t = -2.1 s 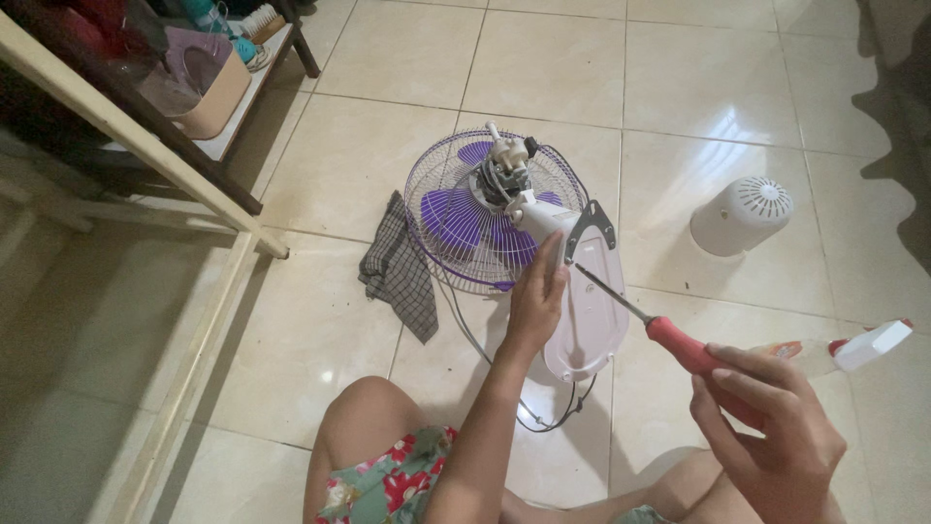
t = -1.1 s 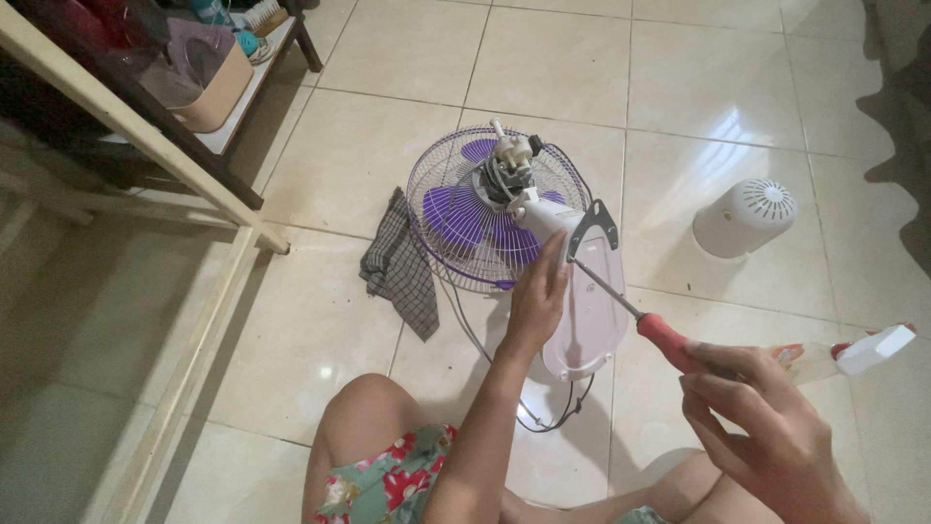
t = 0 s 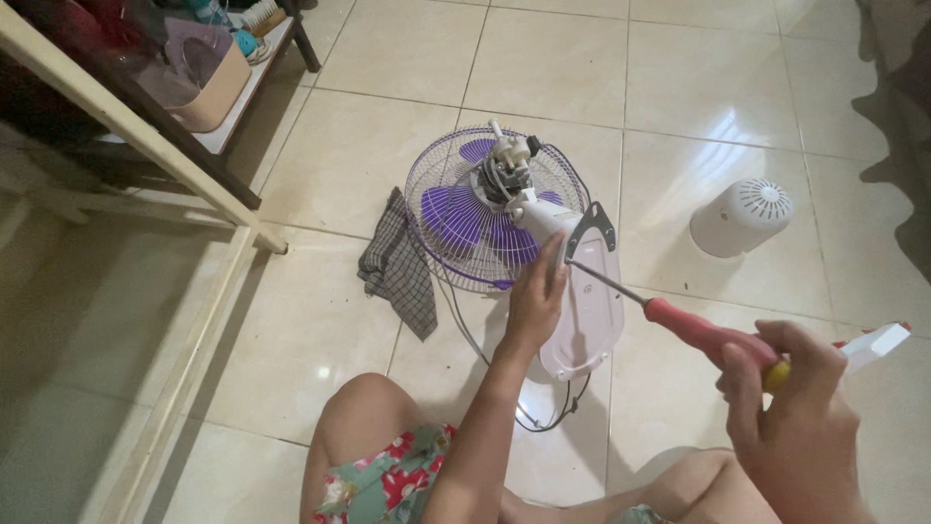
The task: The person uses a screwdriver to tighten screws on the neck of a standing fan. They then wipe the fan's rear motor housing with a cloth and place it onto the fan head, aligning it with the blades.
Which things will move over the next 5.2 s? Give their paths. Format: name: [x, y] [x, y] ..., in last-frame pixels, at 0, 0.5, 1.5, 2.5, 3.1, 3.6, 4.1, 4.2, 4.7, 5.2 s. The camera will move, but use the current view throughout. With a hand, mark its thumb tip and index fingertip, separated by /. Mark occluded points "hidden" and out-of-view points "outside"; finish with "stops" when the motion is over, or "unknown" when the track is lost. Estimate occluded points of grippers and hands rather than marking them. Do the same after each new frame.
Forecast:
red-handled screwdriver: [666, 314] [659, 323] [666, 313] [657, 313] [659, 318] [662, 323] [654, 323] [652, 325] [650, 329] [660, 313]
left hand: [565, 265]/[562, 231] [564, 266]/[561, 232] [565, 261]/[561, 228] [556, 257]/[537, 227] [563, 263]/[560, 225] stops
right hand: [735, 364]/[779, 333] [722, 359]/[732, 333] [723, 382]/[760, 343] [707, 366]/[752, 322] [705, 366]/[744, 334] [706, 362]/[721, 325] [685, 387]/[718, 352] [686, 387]/[721, 349] [680, 397]/[706, 353] [707, 357]/[712, 336]

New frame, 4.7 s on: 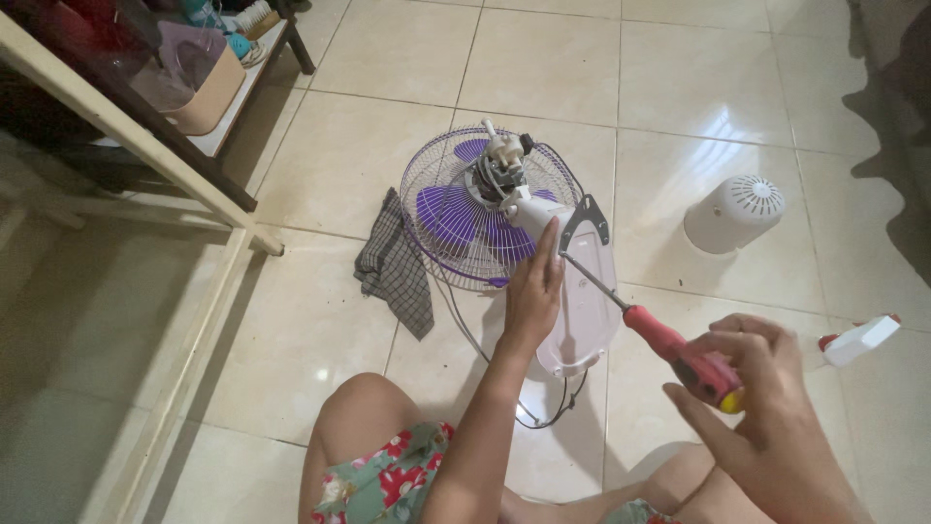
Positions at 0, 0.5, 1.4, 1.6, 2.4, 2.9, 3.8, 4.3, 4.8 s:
red-handled screwdriver: [642, 322] [651, 306] [657, 303] [666, 301] [651, 340] [644, 347] [639, 382] [632, 377] [637, 374]
white fan with purple blades: [519, 211] [517, 212] [517, 213] [518, 212] [522, 216] [525, 222] [524, 232] stops
left hand: [559, 258]/[554, 220] [558, 263]/[556, 223] [560, 263]/[555, 223] [560, 265]/[555, 225] [564, 273]/[562, 232] [568, 292]/[560, 246] [568, 310]/[563, 266] stops
right hand: [671, 389]/[696, 344] [697, 349]/[702, 328] [704, 337]/[731, 315] [731, 317]/[745, 308] [701, 378]/[722, 368] [670, 402]/[706, 379] [663, 439]/[684, 415] [661, 420]/[674, 406] [680, 388]/[674, 427]

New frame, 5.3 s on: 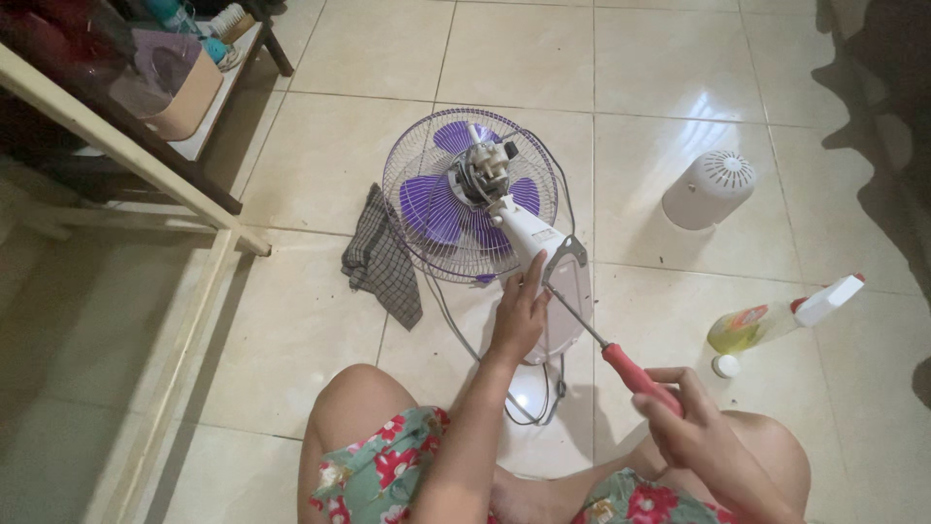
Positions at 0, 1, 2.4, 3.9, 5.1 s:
red-handled screwdriver: [617, 357] [610, 354] [608, 355] [678, 327] [650, 309]
white fan with purple blades: [506, 218] [507, 218] [507, 217] [506, 212] [522, 278]
left hand: [547, 295]/[541, 252] [545, 294]/[541, 252] [545, 293]/[540, 251] [544, 291]/[534, 249] [526, 387]/[525, 352]
right hand: [644, 397]/[640, 385] [625, 374]/[632, 368] [630, 358]/[611, 383] [682, 346]/[693, 324] [645, 313]/[672, 297]

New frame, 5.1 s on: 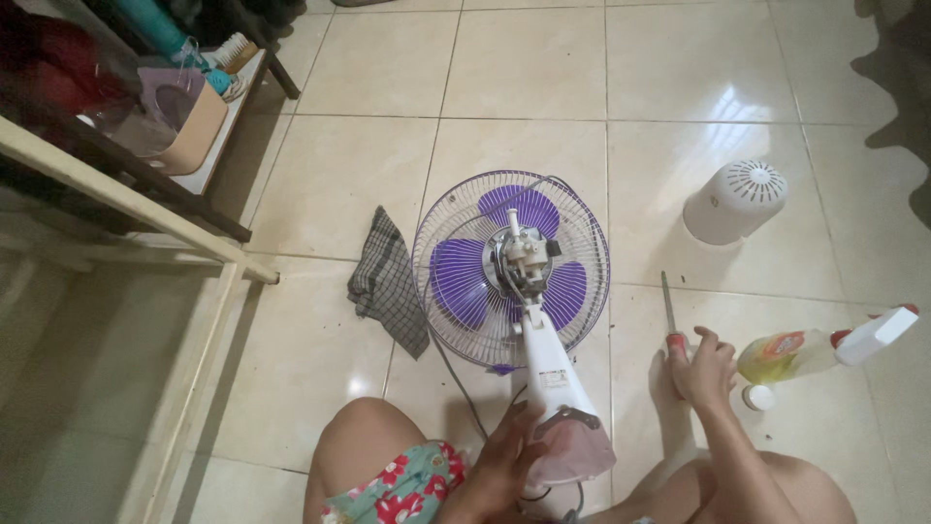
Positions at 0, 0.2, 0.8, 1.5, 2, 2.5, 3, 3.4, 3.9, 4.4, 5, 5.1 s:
white vented motor housing: [735, 202] [735, 202] [719, 200] [704, 237] [654, 160] [532, 150] [494, 156] [490, 167] [500, 159] [365, 172] [323, 190] [313, 170]
left hand: [542, 446]/[539, 407] [534, 437]/[539, 406] [514, 296]/[476, 269] [495, 311]/[471, 282] [488, 301]/[451, 258] [557, 233]/[459, 112] [509, 200]/[429, 134] [497, 206]/[437, 143] [497, 179]/[444, 141] [348, 179]/[302, 164] [280, 187]/[271, 185] [277, 172]/[256, 171]
right hand: [671, 346]/[700, 327] [697, 292]/[719, 275] [711, 203]/[717, 154] [689, 232]/[719, 185] [657, 135]/[703, 78] [481, 124]/[517, 75] [511, 79]/[532, 85] [576, 168]/[577, 155] [528, 152]/[537, 133] [448, 138]/[446, 137] [385, 312]/[391, 303] [387, 263]/[401, 258]

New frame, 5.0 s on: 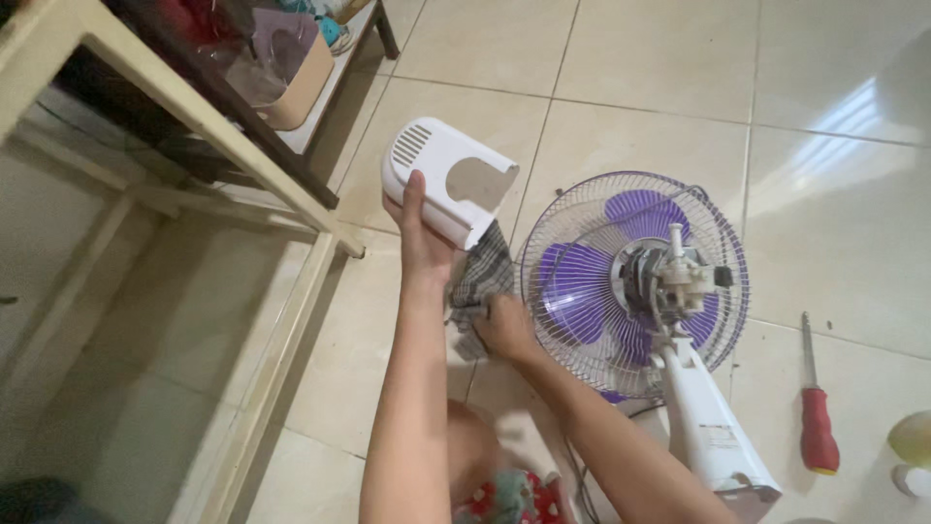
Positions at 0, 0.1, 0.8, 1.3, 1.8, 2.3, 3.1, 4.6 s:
white vented motor housing: [447, 179] [444, 156] outside [905, 190] outside outside outside outside
gray checked cloth: [482, 284] [483, 286] outside outside outside outside [918, 318] outside
left hand: [413, 175]/[391, 165] [416, 159]/[381, 149] outside/[844, 162] [929, 191]/[811, 144] outside/[875, 164] outside/[897, 168] outside/[879, 162] outside/[870, 143]
right hand: [479, 315]/[486, 305] [498, 268]/[512, 263] [879, 251]/[910, 218] [869, 310]/[901, 295] [899, 260]/[901, 222] outside outside/[903, 249] [878, 250]/[910, 222]

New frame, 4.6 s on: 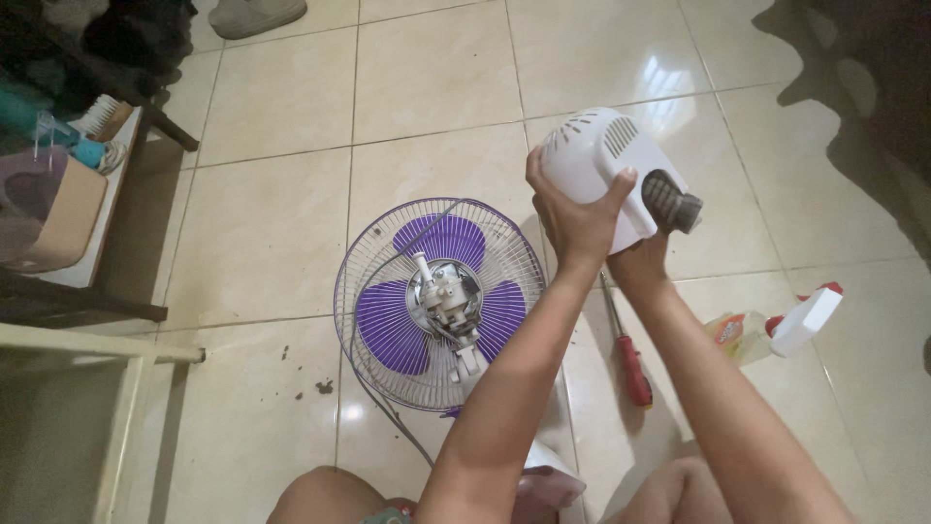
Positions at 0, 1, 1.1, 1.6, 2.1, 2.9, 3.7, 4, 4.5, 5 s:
white vented motor housing: [608, 173] [567, 190] [586, 186] [542, 161] [455, 164] [410, 235] [422, 250] [429, 267] [441, 291] [437, 297]
gray checked cloth: [671, 204] [662, 213] [652, 216] [626, 250] [634, 191] [593, 208] stops
left hand: [627, 171]/[535, 147] [569, 187]/[499, 180] [573, 187]/[512, 175] [495, 178]/[491, 160] [434, 187]/[391, 140] [395, 244]/[365, 213] [427, 289]/[371, 214] [441, 323]/[380, 232] [442, 353]/[394, 256] [442, 361]/[396, 259]
right hand: [599, 221]/[608, 193] [635, 232]/[635, 214] [621, 231]/[627, 212] [634, 248]/[635, 234] [596, 187]/[596, 159] [443, 247]/[442, 192] [459, 284]/[458, 198] [469, 315]/[463, 219] [471, 338]/[457, 238] [468, 345]/[454, 238]

